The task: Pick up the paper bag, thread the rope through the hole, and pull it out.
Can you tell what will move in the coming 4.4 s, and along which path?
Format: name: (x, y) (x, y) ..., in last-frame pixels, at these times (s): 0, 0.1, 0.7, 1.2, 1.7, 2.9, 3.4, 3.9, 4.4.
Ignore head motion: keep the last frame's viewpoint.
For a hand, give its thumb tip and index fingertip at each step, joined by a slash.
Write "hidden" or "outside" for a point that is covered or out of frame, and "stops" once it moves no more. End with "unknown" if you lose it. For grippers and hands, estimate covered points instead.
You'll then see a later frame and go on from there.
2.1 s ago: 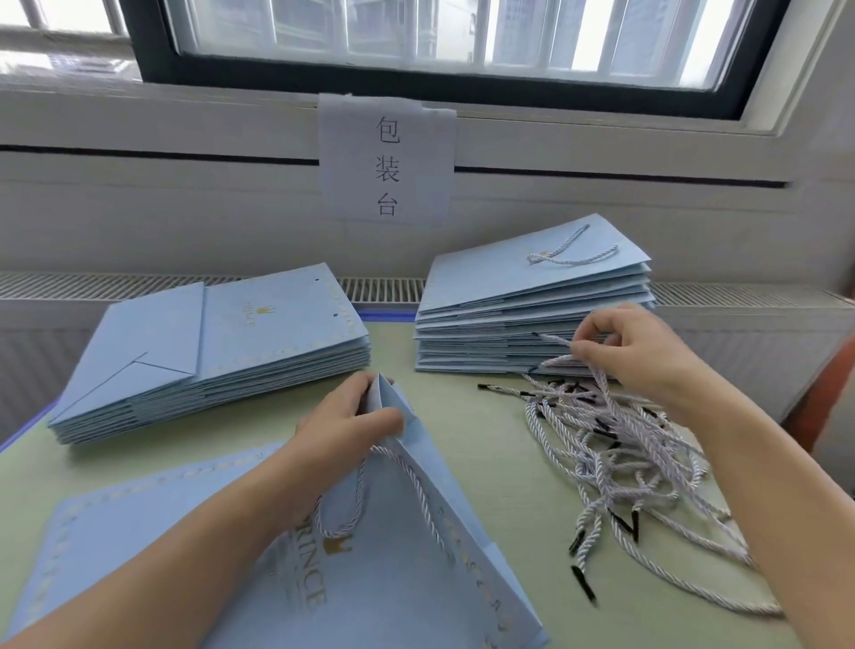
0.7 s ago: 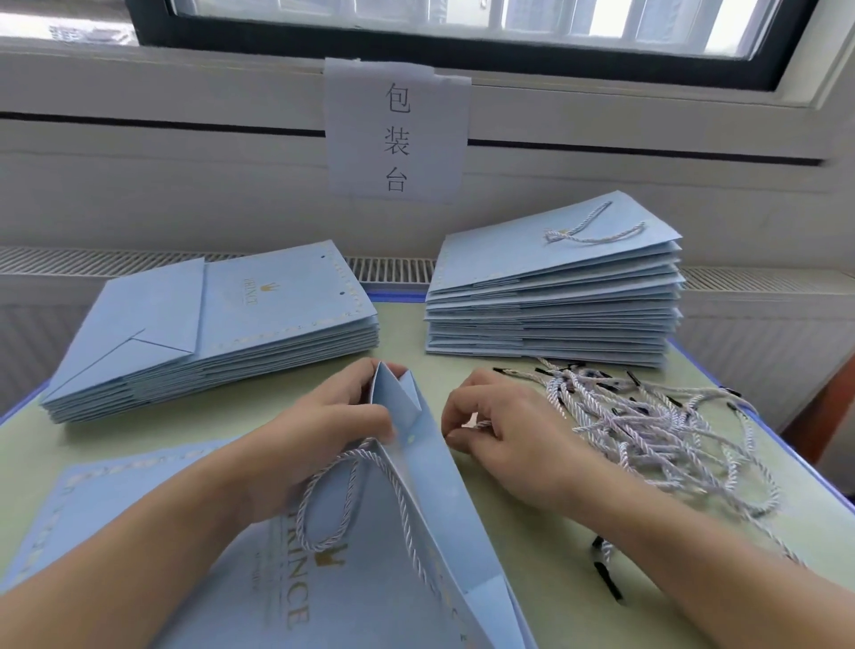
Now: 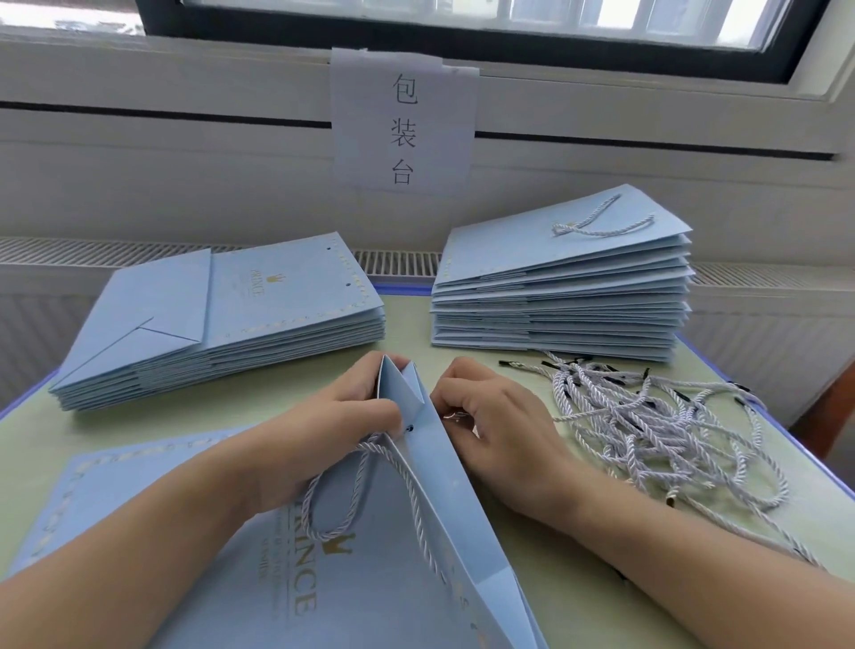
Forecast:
light blue paper bag: (294, 549) (293, 548) (290, 547) (294, 548) (289, 548) (288, 551) (285, 550) (263, 524) (267, 519)
white twisted rope with black tips: (461, 418) (472, 420) (457, 419) (467, 443) (444, 429) (576, 344) (583, 310) (458, 420) (450, 421)
left hand: (401, 430)/(431, 387) (396, 433)/(429, 387) (388, 408)/(423, 374) (387, 403)/(428, 383) (401, 401)/(431, 386) (393, 410)/(430, 392) (385, 407)/(417, 382) (339, 370)/(364, 346) (353, 376)/(377, 345)
right hand: (426, 417)/(419, 426) (422, 416)/(421, 426) (423, 418)/(414, 430) (414, 441)/(410, 432) (412, 431)/(417, 437) (702, 255)/(683, 254) (748, 214)/(715, 225) (468, 503)/(479, 525) (429, 502)/(413, 514)

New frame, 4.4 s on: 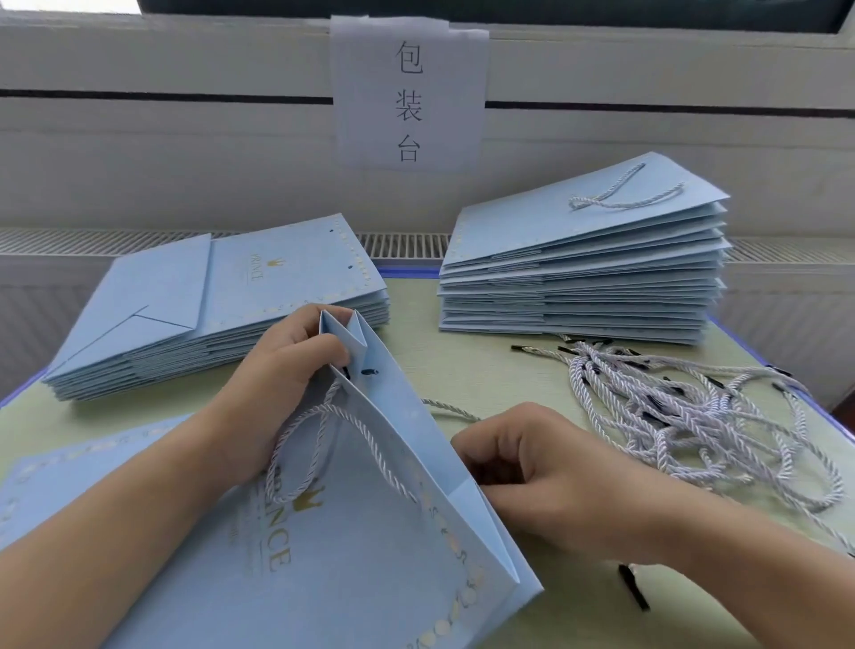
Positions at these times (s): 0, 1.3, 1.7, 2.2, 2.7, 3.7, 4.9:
light blue paper bag: (261, 515) (247, 519) (233, 525) (237, 528) (348, 607) outside outside
white twisted rope with black tips: (454, 411) (490, 463) (486, 494) (531, 426) hidden hidden hidden
left hand: (350, 363)/(378, 330) (370, 376)/(394, 345) (375, 379)/(396, 344) (375, 322)/(381, 345) (303, 234)/(297, 256) (334, 332)/(306, 277) (405, 434)/(389, 371)
right hand: (431, 499)/(414, 511) (418, 501)/(426, 505) (441, 462)/(419, 449) (509, 368)/(488, 387) (574, 268)/(459, 317) (462, 326)/(452, 296) (415, 409)/(447, 351)

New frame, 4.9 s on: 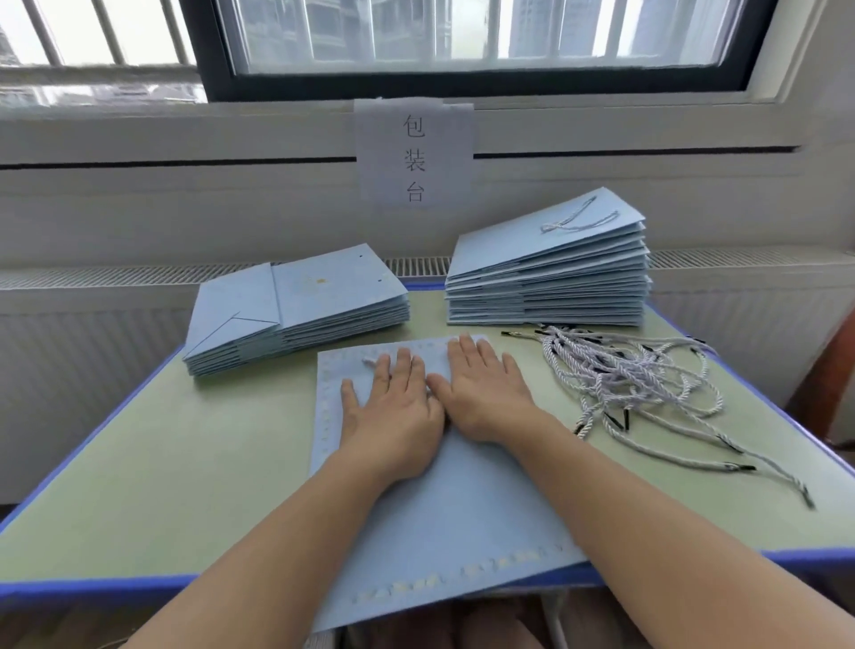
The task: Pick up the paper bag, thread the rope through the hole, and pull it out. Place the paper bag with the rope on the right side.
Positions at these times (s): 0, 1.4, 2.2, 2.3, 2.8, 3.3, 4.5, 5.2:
light blue paper bag: (434, 488) (514, 114) (541, 225) (539, 226) (521, 226) (543, 228) stops
light blue paper bag: (294, 300) (294, 300) (294, 300) (294, 300) (294, 300) (294, 312) (332, 447) (331, 429)
white twisted rope with black tips: hidden hidden hidden hidden hidden hidden (561, 353) (533, 353)
left hand: (427, 387)/(413, 351) (436, 217)/(363, 201) (478, 270)/(462, 262) (474, 270)/(474, 255) (447, 248)/(433, 226) (321, 375)/(340, 352) (469, 364)/(445, 369) (447, 377)/(433, 369)
right hand: (433, 373)/(453, 337) (611, 120)/(603, 137) (627, 204)/(622, 197) (627, 203)/(616, 194) (572, 194)/(578, 187) (438, 270)/(447, 296) (537, 321)/(557, 326) (466, 290)/(457, 292)

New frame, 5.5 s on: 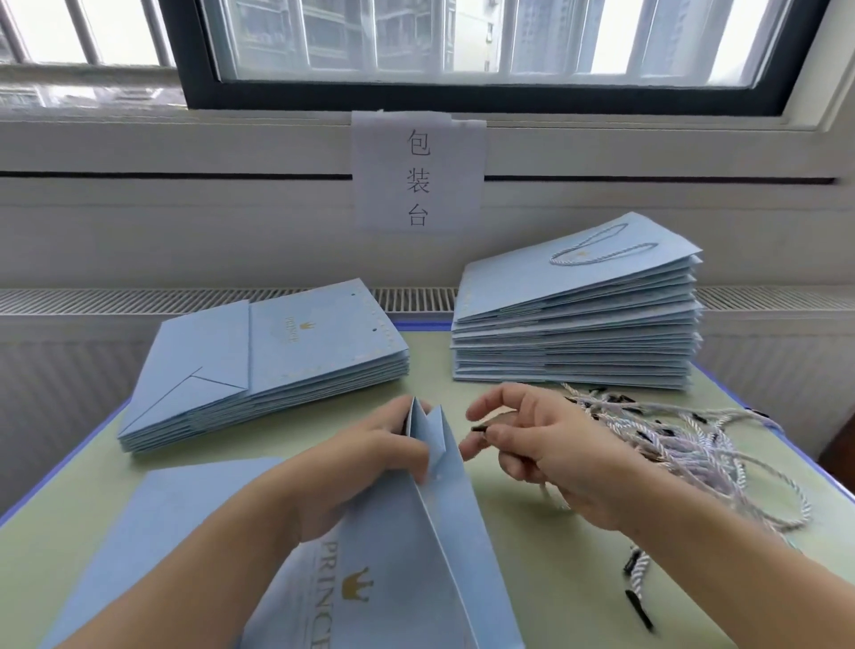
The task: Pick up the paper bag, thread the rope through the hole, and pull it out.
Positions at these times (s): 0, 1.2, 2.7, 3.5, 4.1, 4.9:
light blue paper bag: (294, 562) (291, 572) (291, 573) (278, 567) (280, 570) (272, 564)
white twisted rope with black tips: (548, 492) (602, 488) (476, 462) (567, 375) (543, 402) (468, 465)
left hand: (422, 492)/(436, 450) (418, 478)/(440, 441) (427, 444)/(445, 433) (370, 422)/(391, 410) (376, 436)/(400, 413) (362, 424)/(382, 398)
right hand: (485, 431)/(470, 421) (418, 493)/(420, 501) (430, 468)/(429, 462) (690, 325)/(650, 319) (590, 342)/(569, 342) (428, 571)/(433, 593)

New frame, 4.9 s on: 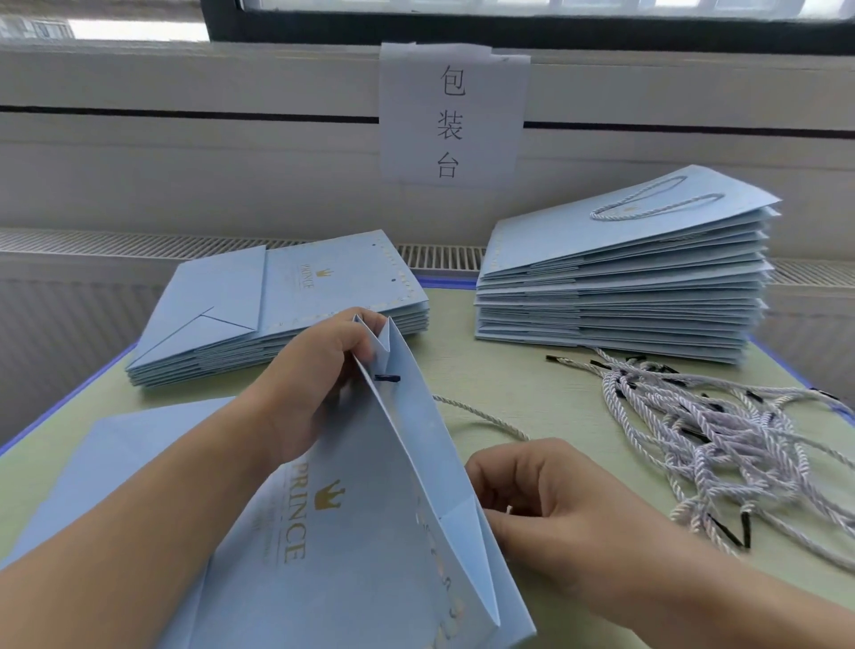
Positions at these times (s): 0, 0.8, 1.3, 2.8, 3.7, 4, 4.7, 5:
light blue paper bag: (274, 508) (273, 509) (274, 510) (289, 534) (49, 467) outside (361, 521) (321, 525)
white twisted rope with black tips: (488, 419) (497, 440) (514, 444) (613, 476) hidden hidden (556, 565) (427, 529)
white twisted rope with black tips: hidden hidden hidden hidden hidden hidden (696, 411) (731, 363)
left hand: (372, 371)/(396, 347) (377, 378)/(399, 353) (392, 382)/(409, 364) (462, 364)/(431, 391) (298, 449)/(393, 384) outside (559, 418)/(492, 343) (519, 440)/(487, 350)
right hand: (434, 529)/(438, 554) (468, 531)/(424, 423) (444, 528)/(434, 514) (535, 364)/(534, 380) (741, 145)/(476, 287) (432, 379)/(401, 440) (619, 371)/(699, 390) (664, 323)/(678, 343)

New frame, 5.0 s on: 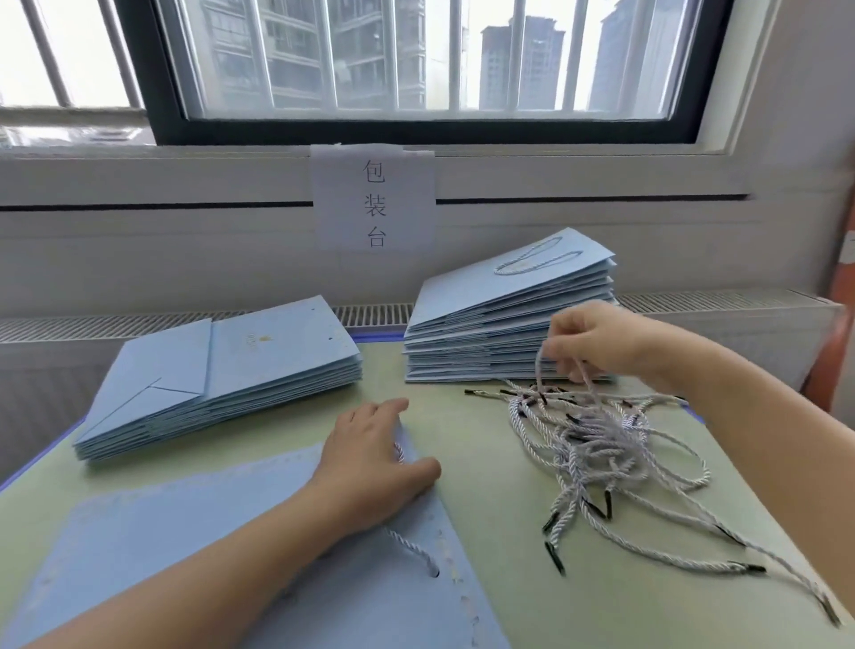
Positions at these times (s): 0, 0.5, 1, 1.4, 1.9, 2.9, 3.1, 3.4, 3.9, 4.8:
light blue paper bag: (267, 562) (261, 560) (262, 556) (267, 562) (265, 565) (265, 565) (264, 563) (262, 559) (253, 558) (221, 551)
white twisted rope with black tips: (585, 377) (455, 438) (435, 433) (434, 442) (419, 442) (394, 461) (424, 476) (427, 469) (482, 389) (400, 450)
left hand: (434, 460)/(411, 390) (405, 454)/(407, 393) (389, 459)/(396, 408) (374, 460)/(400, 408) (370, 459)/(398, 407) (382, 437)/(400, 411) (378, 435)/(399, 411) (355, 423)/(376, 397) (350, 434)/(371, 405) (312, 423)/(336, 390)
right hand: (538, 352)/(548, 366) (455, 424)/(458, 434) (415, 428)/(421, 431) (402, 446)/(397, 459) (388, 451)/(379, 461) (383, 450)/(375, 454) (383, 427)/(376, 417) (405, 457)/(388, 438) (508, 359)/(497, 362) (421, 472)/(391, 474)

